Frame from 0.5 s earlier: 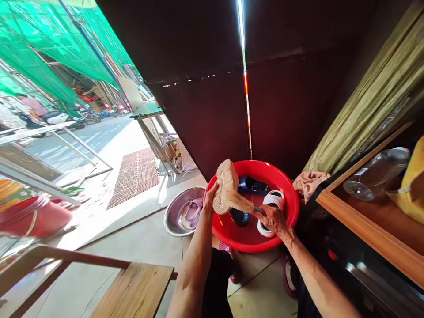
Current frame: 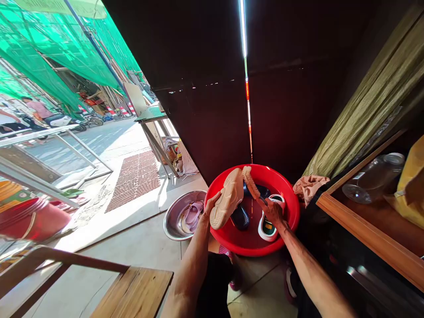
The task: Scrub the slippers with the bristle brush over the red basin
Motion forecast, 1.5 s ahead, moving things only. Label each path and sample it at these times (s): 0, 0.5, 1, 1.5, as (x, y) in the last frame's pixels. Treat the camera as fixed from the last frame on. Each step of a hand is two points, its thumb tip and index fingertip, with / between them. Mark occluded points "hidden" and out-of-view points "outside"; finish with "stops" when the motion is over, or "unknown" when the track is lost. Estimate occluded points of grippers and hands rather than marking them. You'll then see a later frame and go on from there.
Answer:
cream-white slipper: hidden (231, 205) (235, 211) (238, 197)
wooden bristle brush: (253, 186) (252, 185) (261, 188) (265, 190)
right hand: (257, 201)/(260, 207) (260, 197)/(263, 206) (268, 200)/(270, 206) (273, 203)/(279, 205)

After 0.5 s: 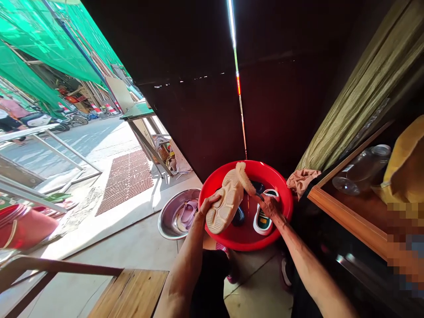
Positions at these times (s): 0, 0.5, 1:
cream-white slipper: (225, 202) (229, 208) (233, 194)
wooden bristle brush: (246, 182) (255, 184) (259, 185)
left hand: (221, 197)/(226, 194) (226, 206)/(231, 193) (227, 205)/(233, 186)
right hand: (254, 193)/(258, 201) (262, 195)/(265, 202) (268, 199)/(273, 200)

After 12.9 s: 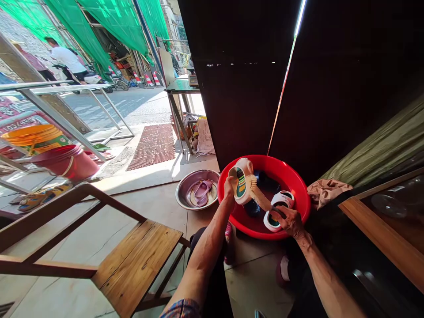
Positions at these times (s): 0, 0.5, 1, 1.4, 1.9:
wooden bristle brush: (259, 195) (272, 182) (280, 179) (268, 188) (272, 186)
right hand: (272, 212)/(273, 213) (286, 197)/(285, 199) (287, 199)/(287, 204) (280, 201)/(281, 205) (280, 201)/(281, 200)

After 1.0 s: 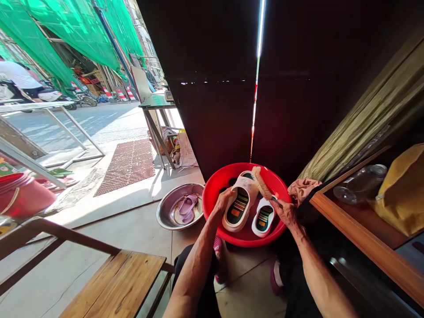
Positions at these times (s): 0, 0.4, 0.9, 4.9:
wooden bristle brush: (262, 184) (252, 194) (256, 192) (252, 191)
left hand: (236, 194)/(239, 189) (241, 202)/(237, 189) (242, 206)/(237, 193) (231, 189)/(232, 194)
right hand: (269, 202)/(271, 207) (263, 205)/(266, 209) (264, 205)/(266, 204) (257, 214)/(254, 214)

